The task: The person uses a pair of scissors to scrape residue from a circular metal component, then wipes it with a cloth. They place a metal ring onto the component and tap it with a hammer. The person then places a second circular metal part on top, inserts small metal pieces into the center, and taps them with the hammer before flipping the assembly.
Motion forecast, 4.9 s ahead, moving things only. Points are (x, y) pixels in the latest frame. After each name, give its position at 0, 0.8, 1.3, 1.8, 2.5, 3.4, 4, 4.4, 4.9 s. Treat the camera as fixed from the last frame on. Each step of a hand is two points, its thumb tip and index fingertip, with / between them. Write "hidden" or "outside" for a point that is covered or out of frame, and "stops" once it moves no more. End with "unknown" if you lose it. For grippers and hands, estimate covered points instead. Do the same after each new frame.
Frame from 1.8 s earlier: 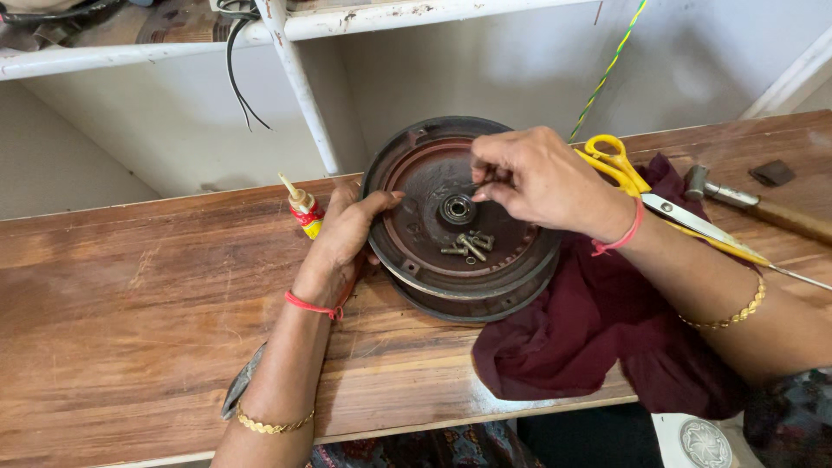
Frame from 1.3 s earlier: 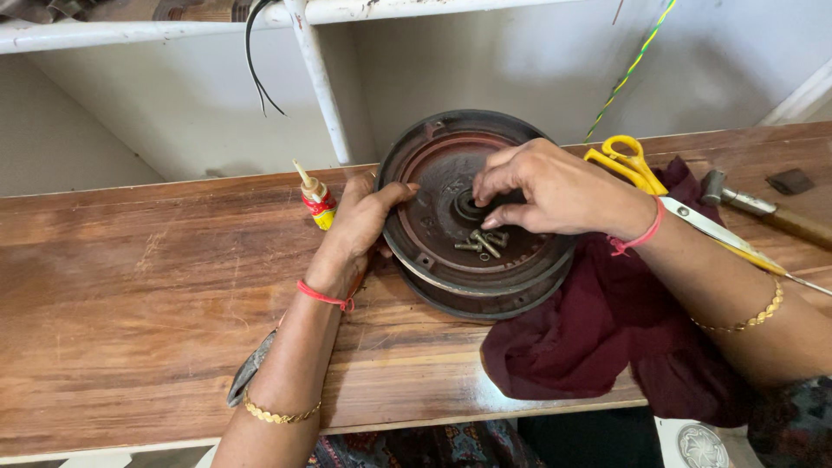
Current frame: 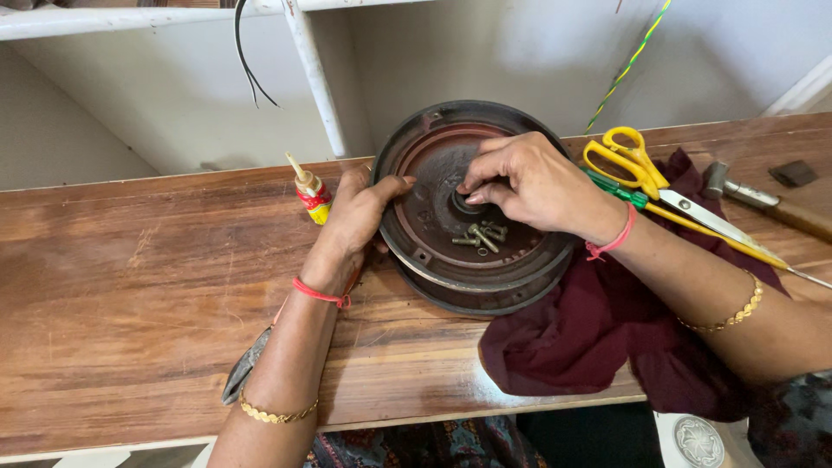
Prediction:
small hammer with wooden handle: (772, 204) (772, 204) (772, 204) (801, 187) (568, 158) (559, 172) (555, 150) (581, 145) (594, 145)
left hand: (407, 177)/(413, 183) (404, 177)/(410, 182) (403, 177)/(410, 183) (395, 172)/(372, 156) (447, 242)/(423, 98) (450, 244)/(431, 106) (471, 261)/(454, 215) (462, 226)/(459, 218) (465, 210)/(462, 196)
right hand: (478, 198)/(470, 188) (475, 204)/(480, 188) (754, 155)/(768, 118) (788, 190)/(794, 168) (555, 151)/(549, 133) (539, 169)/(533, 151) (538, 141)/(537, 125) (538, 139)/(540, 120) (540, 139)/(541, 119)

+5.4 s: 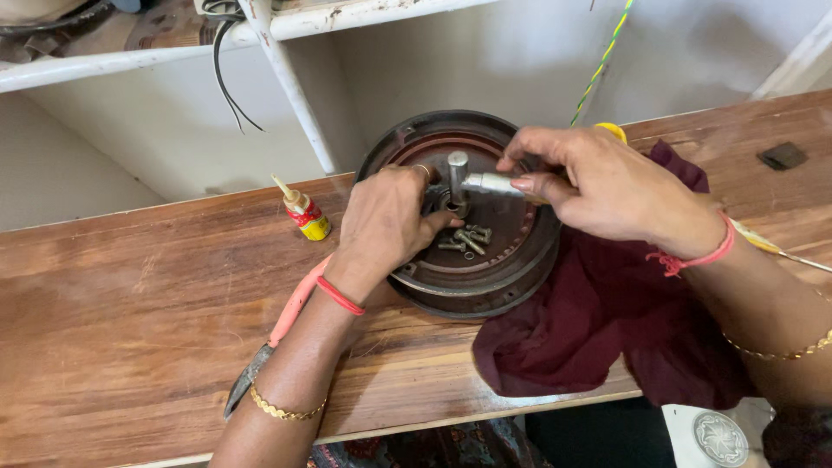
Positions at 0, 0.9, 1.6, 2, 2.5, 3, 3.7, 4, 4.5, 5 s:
small hammer with wooden handle: (538, 189) (539, 192) (537, 194) (534, 192) (536, 199) (523, 199) (590, 127) (577, 132) (571, 150) (564, 150)
left hand: (456, 222)/(426, 193) (455, 213)/(430, 199) (451, 214)/(432, 194) (450, 216)/(435, 199) (447, 212)/(437, 205) (444, 216)/(430, 181) (459, 237)/(454, 186) (452, 224)/(452, 202) (451, 192)/(448, 184) (455, 192)/(438, 176)
right hand: (524, 183)/(507, 166) (529, 188)/(504, 169) (523, 192)/(503, 173) (522, 191)/(501, 172) (524, 198)/(504, 180) (513, 197)/(499, 182) (577, 93)/(578, 103) (563, 98)/(564, 104) (546, 115)/(555, 123) (540, 109)/(553, 132)

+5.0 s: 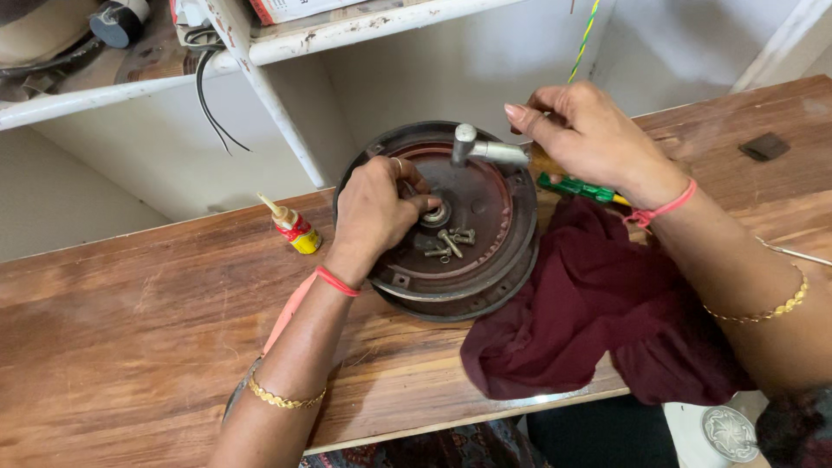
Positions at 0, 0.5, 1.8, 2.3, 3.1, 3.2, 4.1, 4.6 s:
small hammer with wooden handle: (536, 157) (497, 209) (488, 205) (479, 201) (480, 204) (481, 205) (494, 208) (484, 202)
left hand: (435, 203)/(419, 188) (368, 184)/(355, 146) (365, 190)/(366, 166) stops
right hand: (508, 119)/(525, 140) (473, 214)/(467, 191) (479, 210)/(474, 192) (472, 205)/(465, 187) (466, 204)/(462, 190) (468, 207)/(463, 194) (483, 212)/(484, 201) (471, 206)/(469, 193)

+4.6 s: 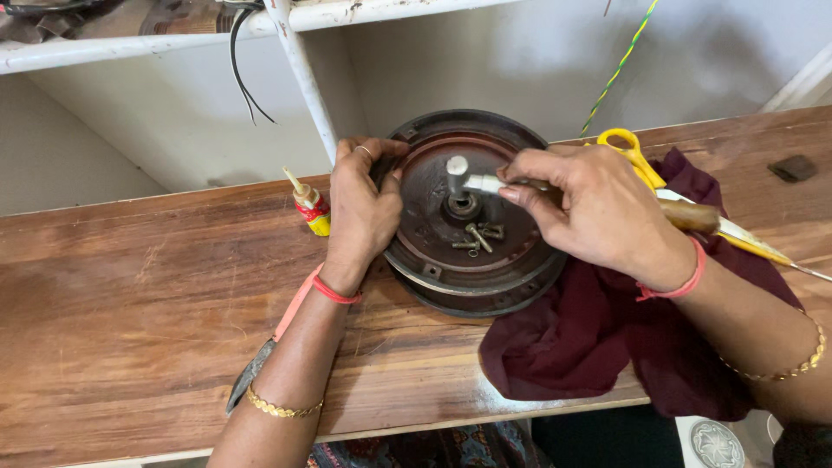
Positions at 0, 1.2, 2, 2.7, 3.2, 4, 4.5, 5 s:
small hammer with wooden handle: (538, 194) (677, 118) (700, 194) stops
bunch of small metal bolts: (478, 237) (478, 237) (478, 237) (473, 248) (476, 252) (464, 252) (475, 252) (472, 246)
right hand: (511, 198)/(511, 184) (665, 140)/(669, 112) (633, 129)/(626, 110) (492, 258)/(467, 241) (490, 255)/(465, 248) (487, 261)/(466, 256) (487, 259)/(468, 251) (486, 262)/(459, 246)

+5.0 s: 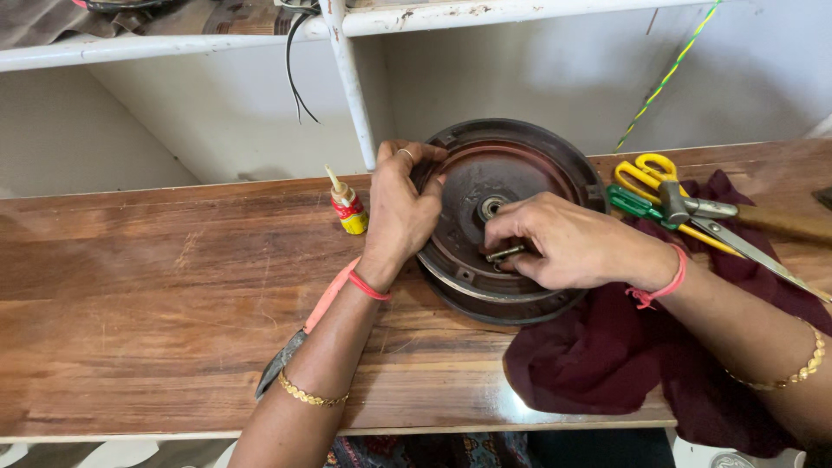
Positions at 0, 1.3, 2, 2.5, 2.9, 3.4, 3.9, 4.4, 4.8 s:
bunch of small metal bolts: (507, 252) (510, 246) (522, 224) (549, 208) (538, 217) (526, 227) (564, 211) hidden hidden
left hand: (436, 180)/(439, 157) (445, 176)/(444, 156) (446, 176)/(443, 157) (455, 196)/(442, 181) (450, 227)/(461, 210) (454, 227)/(459, 205) (448, 220)/(443, 202) (460, 188)/(452, 172) (460, 188)/(452, 175)
right hand: (518, 268)/(492, 251) (512, 264)/(498, 251) (534, 221)/(518, 219) (509, 234)/(516, 225) (514, 238)/(514, 229) (515, 249)/(518, 236) (532, 195)/(537, 201) (529, 229)/(509, 222) (535, 241)/(512, 238)

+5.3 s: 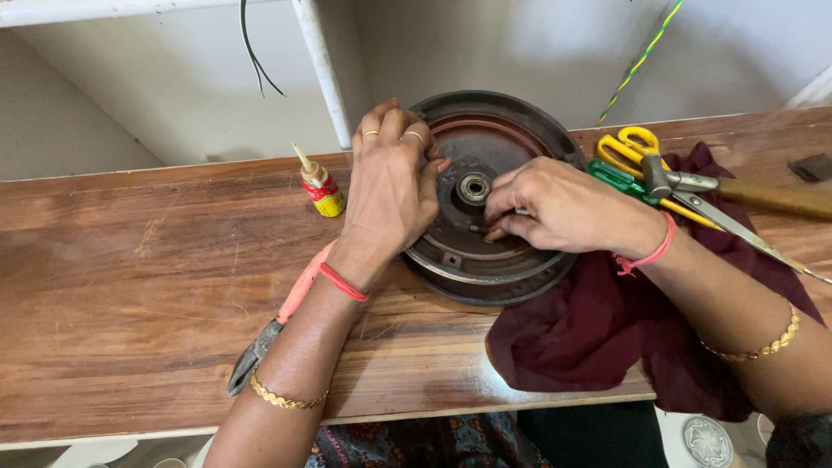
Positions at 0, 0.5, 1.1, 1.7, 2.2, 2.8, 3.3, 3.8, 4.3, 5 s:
bunch of small metal bolts: hidden (525, 192) (524, 191) (540, 169) (537, 174) (532, 177) (532, 179) (525, 184) (520, 194) (637, 124)
left hand: (439, 162)/(428, 149) (476, 170)/(465, 158) (501, 177)/(506, 163) (491, 242)/(486, 230) (482, 231)/(472, 231) (474, 242)/(464, 226) (470, 246)/(460, 229) (452, 232)/(459, 232) (485, 179)/(482, 171) (485, 271)/(476, 258)
right hand: (507, 230)/(494, 227) (501, 154)/(482, 167) (517, 137)/(496, 151) (545, 97)/(512, 143) (540, 99)/(506, 151) (533, 105)/(501, 158) (531, 104)/(501, 159) (517, 110)/(490, 164) (501, 115)/(494, 171) (645, 32)/(630, 103)

